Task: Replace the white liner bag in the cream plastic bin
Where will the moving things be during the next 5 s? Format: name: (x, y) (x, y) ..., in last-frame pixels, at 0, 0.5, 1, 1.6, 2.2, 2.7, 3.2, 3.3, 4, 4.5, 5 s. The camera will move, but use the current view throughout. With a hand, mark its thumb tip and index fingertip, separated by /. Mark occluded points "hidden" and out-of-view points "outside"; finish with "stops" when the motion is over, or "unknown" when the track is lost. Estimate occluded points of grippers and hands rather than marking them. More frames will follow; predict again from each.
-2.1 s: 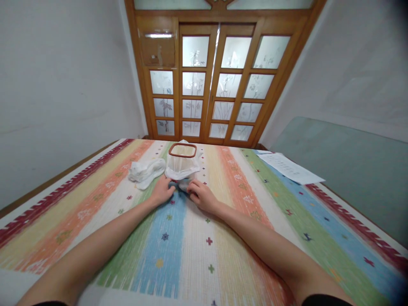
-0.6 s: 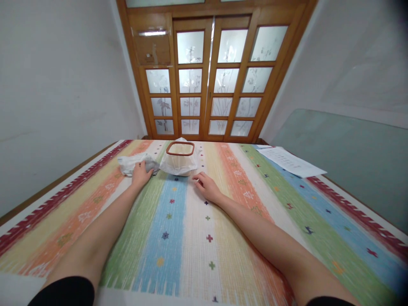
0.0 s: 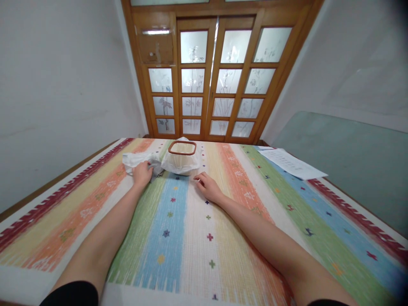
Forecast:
cream plastic bin: (182, 157) (182, 157) (182, 157) (182, 157) (183, 159) (166, 156) (165, 152) stops
brown bin rim ring: (182, 148) (182, 148) (182, 148) (182, 148) (182, 150) (164, 145) stops
white liner bag: (181, 162) (181, 162) (181, 162) (181, 162) (185, 165) (169, 159) (167, 156) stops
gray cloth: (153, 167) (144, 165) (147, 162) stops
left hand: (153, 168)/(151, 165) (141, 167)/(136, 163) (155, 171)/(151, 164) (156, 169)/(157, 167) (177, 164)/(175, 155) (160, 157)/(159, 151) (165, 161)/(161, 150) (174, 169)/(175, 160) (177, 175)/(177, 165) (195, 183)/(193, 172) (200, 182)/(198, 172)
right hand: (197, 183)/(194, 181) (197, 183)/(194, 181) (197, 184)/(193, 182) (197, 184)/(194, 182) (196, 184)/(194, 182) (196, 184)/(194, 182) (196, 184)/(194, 182) (196, 184)/(194, 183) (195, 185)/(193, 182) (206, 181)/(205, 173) (206, 181)/(205, 174)

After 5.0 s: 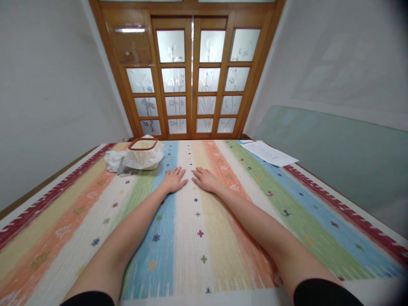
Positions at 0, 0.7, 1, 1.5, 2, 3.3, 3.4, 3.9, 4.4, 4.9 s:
right hand: (193, 179)/(192, 172) (191, 185)/(189, 177) (189, 185)/(186, 176) (190, 183)/(186, 177) (189, 185)/(187, 178) stops

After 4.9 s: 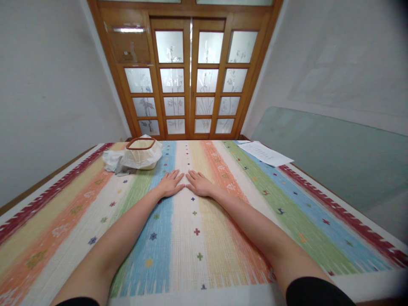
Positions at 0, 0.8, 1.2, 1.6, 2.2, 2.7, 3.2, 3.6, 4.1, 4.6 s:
cream plastic bin: (143, 154) (143, 154) (143, 154) (143, 154) (143, 154) (143, 154) (147, 155) (147, 154) (152, 154) (155, 154)
brown bin rim ring: (141, 144) (141, 144) (141, 144) (141, 144) (141, 144) (141, 144) (144, 144) (145, 143) (150, 143) (153, 143)
white liner bag: (143, 158) (143, 158) (143, 158) (143, 158) (144, 157) (145, 157) (149, 157) (148, 157) (152, 156) (154, 156)
gray cloth: (122, 167) (122, 167) (122, 167) (122, 167) (122, 167) (122, 167) (126, 163) (127, 162) (131, 161) (133, 161)
crumpled white plastic bag: (113, 160) (113, 160) (113, 160) (113, 160) (113, 160) (113, 160) (119, 158) stops
left hand: (185, 185)/(184, 174) (185, 185)/(184, 175) (169, 167)/(170, 169) (149, 158)/(146, 154) unknown
right hand: (186, 185)/(186, 175) (186, 185)/(185, 176) (192, 177)/(191, 179) (192, 178)/(191, 180) (191, 179)/(190, 180) (191, 179)/(190, 180) (191, 180)/(190, 180) (183, 177)/(182, 176) (157, 167)/(156, 164) (163, 164)/(163, 162)

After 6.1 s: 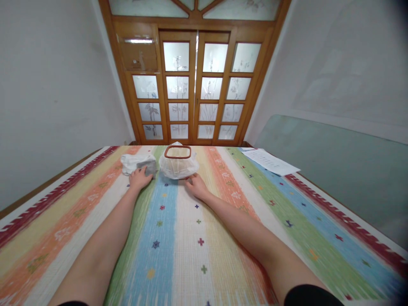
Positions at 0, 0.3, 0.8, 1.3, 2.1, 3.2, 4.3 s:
cream plastic bin: (178, 162) (178, 163) (184, 164) (184, 168) stops
brown bin rim ring: (178, 152) (178, 152) (184, 154) (184, 157) (184, 156) (182, 169) (183, 168)
white liner bag: (178, 167) (178, 168) (184, 170) (185, 174) stops
gray cloth: (148, 167) (156, 168) hidden hidden (154, 175) stops
crumpled white plastic bag: (133, 163) (149, 164) (154, 166) (150, 168) (140, 169) stops
left hand: (152, 175)/(146, 167) (167, 179)/(163, 172) (174, 181)/(171, 180) (170, 181)/(169, 176) (168, 170)/(165, 159) (182, 186)/(175, 166) (183, 186)/(182, 176)
right hand: (186, 182)/(185, 180) (187, 182)/(184, 179) (196, 176)/(195, 170) (196, 175)/(196, 172) (207, 164)/(205, 160) (183, 185)/(185, 185) (183, 184)/(184, 184)

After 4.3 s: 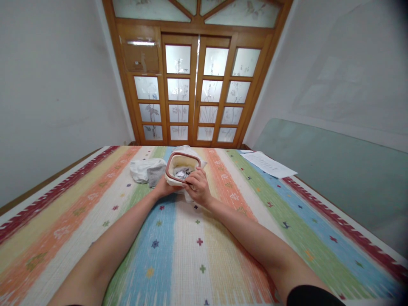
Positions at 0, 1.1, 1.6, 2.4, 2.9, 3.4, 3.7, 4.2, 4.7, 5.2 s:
cream plastic bin: (183, 170) (187, 168) (190, 168) (192, 168) (197, 166) stops
brown bin rim ring: (183, 168) (182, 164) (174, 164) (153, 171) stops
white liner bag: (183, 174) (185, 172) (185, 173) (186, 173) (191, 173) (191, 172) (191, 171) (188, 168) (187, 166) (187, 163)
left hand: (182, 187)/(182, 177) (171, 170)/(175, 168) (165, 163)/(166, 166) (148, 171)/(140, 166) (158, 169)/(157, 164) (172, 169)/(173, 169) (169, 165)/(172, 164) (172, 160)/(169, 150) (166, 156)/(165, 145) (153, 151)/(158, 146)
right hand: (183, 184)/(184, 185) (187, 179)/(183, 178) (188, 180)/(185, 172) (201, 169)/(198, 163) unknown

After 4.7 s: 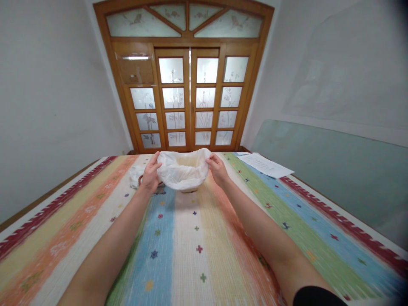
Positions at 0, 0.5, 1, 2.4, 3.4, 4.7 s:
white liner bag: (184, 172) (183, 169) (180, 179) (191, 180) (189, 182) (183, 180)
left hand: (161, 163)/(161, 153) (149, 160)/(153, 154) unknown
right hand: (206, 160)/(210, 161) (213, 159)/(216, 160) (200, 171)/(205, 173) (202, 167)/(206, 172) (199, 182)/(204, 185) (190, 177)/(193, 186)

